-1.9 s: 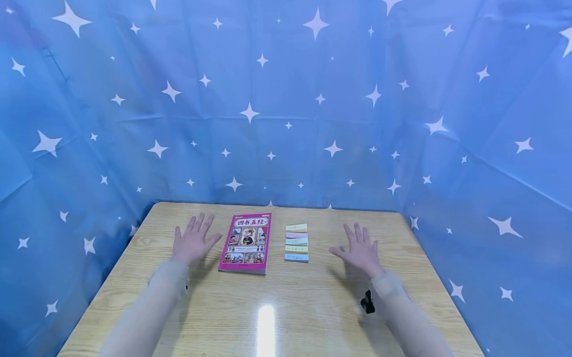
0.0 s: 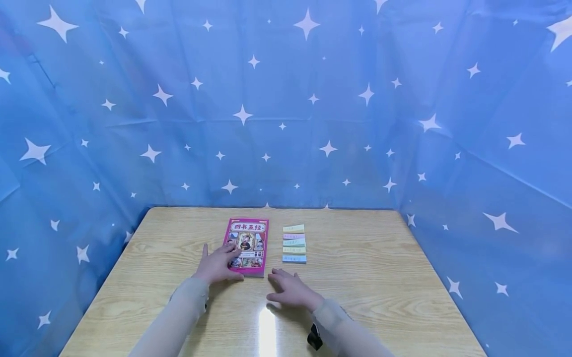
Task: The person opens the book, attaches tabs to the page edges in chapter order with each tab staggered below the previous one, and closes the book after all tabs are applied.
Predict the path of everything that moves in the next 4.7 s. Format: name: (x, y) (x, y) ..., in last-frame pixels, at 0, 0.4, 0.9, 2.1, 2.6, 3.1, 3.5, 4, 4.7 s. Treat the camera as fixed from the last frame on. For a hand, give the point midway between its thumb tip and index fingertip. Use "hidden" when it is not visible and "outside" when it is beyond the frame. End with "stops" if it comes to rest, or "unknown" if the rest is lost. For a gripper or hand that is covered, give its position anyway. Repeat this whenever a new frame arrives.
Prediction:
pink-covered book: (245, 247) (246, 246) (245, 245) (245, 241) (246, 242) (243, 243) (235, 241) (233, 241) (225, 243)
left hand: (249, 265) (250, 265) (248, 263) (259, 250) (257, 244) (241, 241) (233, 248) (232, 258) (237, 255)
right hand: (274, 286) (273, 288) (271, 286) (263, 285) stops

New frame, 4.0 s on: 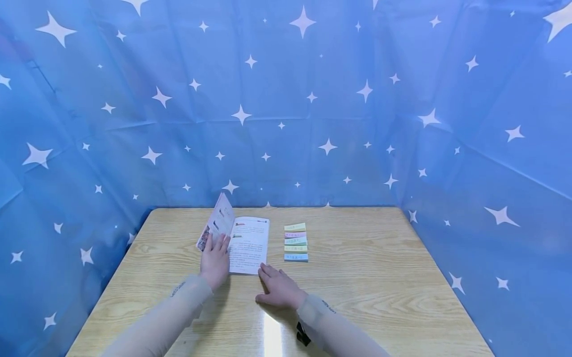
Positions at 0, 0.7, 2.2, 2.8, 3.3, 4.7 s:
left hand: (233, 258) (238, 254) (241, 256) (249, 262) (249, 261) (250, 254)
right hand: (264, 284) (264, 284) (263, 282) (261, 284) (262, 282) (257, 262)

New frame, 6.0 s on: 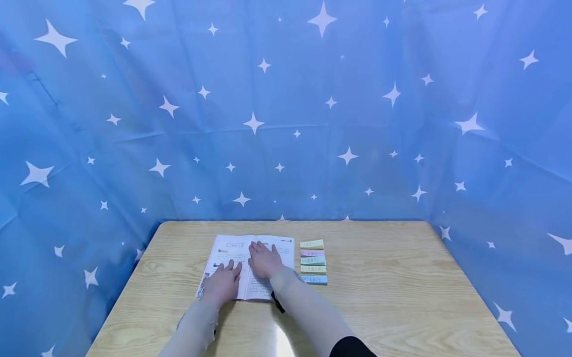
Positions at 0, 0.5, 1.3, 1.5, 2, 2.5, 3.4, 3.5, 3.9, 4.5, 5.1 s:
right hand: (257, 253) (257, 247) (251, 284) (249, 294) (249, 307) (250, 305) (318, 242) (321, 243) (321, 244) stops

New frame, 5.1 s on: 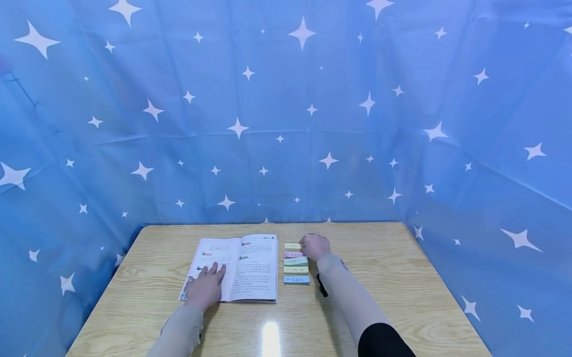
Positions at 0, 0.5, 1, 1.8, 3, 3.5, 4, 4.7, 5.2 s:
yellow sticky tab pad: (295, 246) (296, 247) (297, 244) (293, 241) (276, 254) (273, 259) (271, 260) (285, 279) (294, 291)
single yellow sticky tab: hidden hidden hidden hidden hidden hidden (280, 253) (289, 251) (291, 249)
left hand: (227, 275) (227, 275) (230, 272) (237, 265) (275, 260) (271, 264) (269, 266) (281, 284) (292, 295)
right hand: (306, 248) (309, 249) (311, 248) (308, 247) (290, 257) (289, 259) (294, 256) (302, 253) (305, 252)

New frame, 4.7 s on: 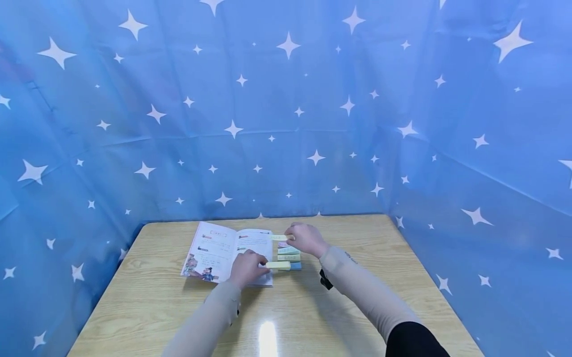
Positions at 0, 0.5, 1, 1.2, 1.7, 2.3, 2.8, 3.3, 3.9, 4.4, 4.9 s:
yellow sticky tab pad: (278, 265) (287, 275) (289, 281) stops
left hand: (275, 268) (285, 278) (286, 285) (286, 286) (285, 282) (270, 263) (268, 258) (270, 240) (274, 246) unknown

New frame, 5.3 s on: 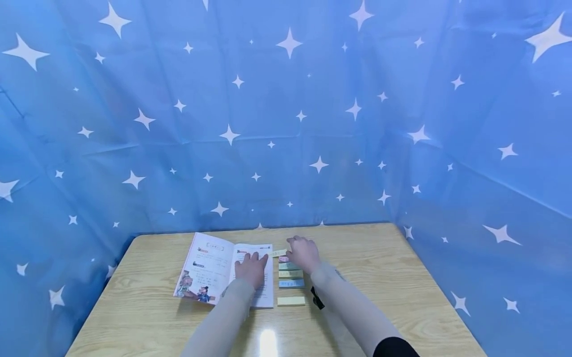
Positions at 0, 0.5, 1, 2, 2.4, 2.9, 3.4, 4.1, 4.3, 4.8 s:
left hand: (271, 262) (271, 261) (270, 262) (276, 263) (277, 264) (280, 261) (273, 276) (263, 280) unknown
right hand: (293, 248) (275, 297) (266, 316) (267, 319) (267, 320) (266, 321) (267, 320) (267, 317) stops

